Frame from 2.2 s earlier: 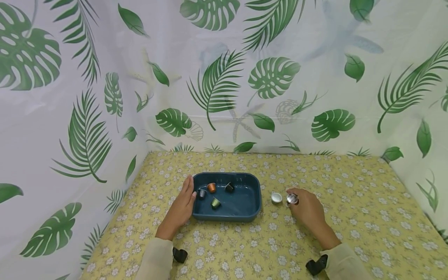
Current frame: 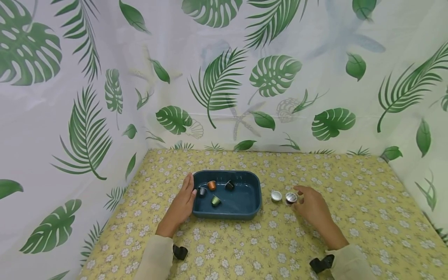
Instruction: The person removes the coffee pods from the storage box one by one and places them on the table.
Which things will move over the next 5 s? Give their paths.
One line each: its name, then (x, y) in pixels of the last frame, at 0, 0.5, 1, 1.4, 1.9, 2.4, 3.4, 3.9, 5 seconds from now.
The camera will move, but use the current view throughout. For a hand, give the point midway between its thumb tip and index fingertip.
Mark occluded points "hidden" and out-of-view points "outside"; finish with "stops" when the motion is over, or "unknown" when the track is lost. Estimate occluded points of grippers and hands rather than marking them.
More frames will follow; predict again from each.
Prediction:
right hand: (294, 192) (296, 191) (290, 188) (284, 187) (276, 188) (268, 188) (254, 189) (249, 189) (237, 191)

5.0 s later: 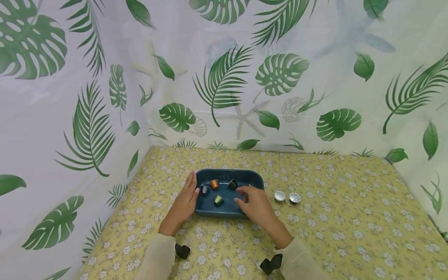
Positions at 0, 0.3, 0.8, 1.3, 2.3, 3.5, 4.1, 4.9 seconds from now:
right hand: (241, 191) (239, 191) (235, 193) (229, 193) (226, 191) (224, 194) stops

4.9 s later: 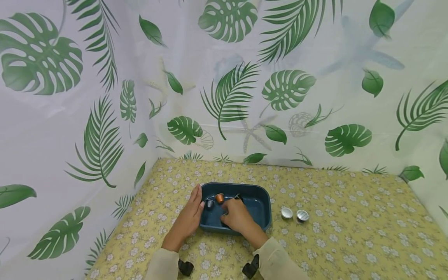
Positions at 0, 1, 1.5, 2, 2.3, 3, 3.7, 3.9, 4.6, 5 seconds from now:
light green coffee pod: (225, 212) (225, 210) (228, 210) (234, 210) (237, 211) (244, 214) (253, 218) (258, 219) (270, 221) (277, 223)
right hand: (229, 208) (228, 203) (231, 204) (236, 204) (239, 205) (246, 209) (253, 212) (257, 213) (268, 215) (274, 216)

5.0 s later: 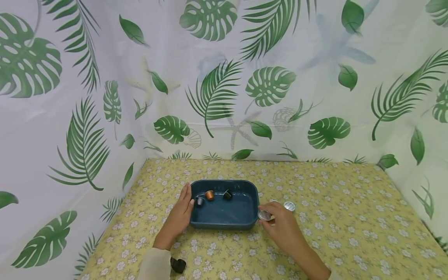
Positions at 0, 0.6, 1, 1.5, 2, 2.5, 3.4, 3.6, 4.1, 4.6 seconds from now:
light green coffee pod: (265, 215) (276, 217) (283, 218) (290, 219) (293, 218) (297, 218) (304, 215) (305, 214) (306, 212) (306, 211)
right hand: (262, 209) (272, 211) (278, 212) (286, 212) (289, 212) (292, 212) (299, 209) (300, 208) stops

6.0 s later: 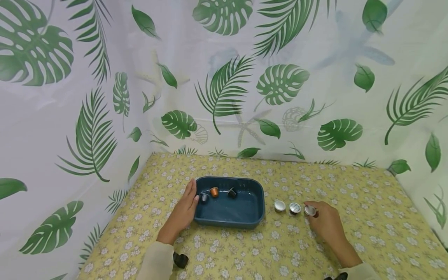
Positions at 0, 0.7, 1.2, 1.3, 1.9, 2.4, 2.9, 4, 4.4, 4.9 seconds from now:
right hand: (306, 203) (311, 204) (316, 207) (318, 207) (305, 202) (289, 201) (279, 198) (264, 195) (258, 192) (250, 191)

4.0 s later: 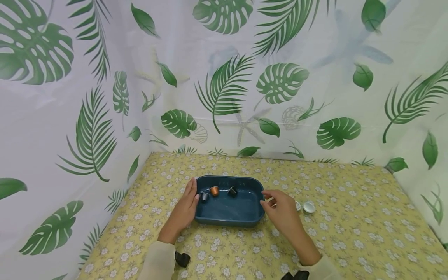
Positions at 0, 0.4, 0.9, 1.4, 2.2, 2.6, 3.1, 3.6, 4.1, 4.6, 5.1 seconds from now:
right hand: (264, 193) (258, 191) (250, 190) (246, 189) (241, 187) (240, 187) (238, 187) (236, 189) (235, 189) (235, 192) (235, 193)

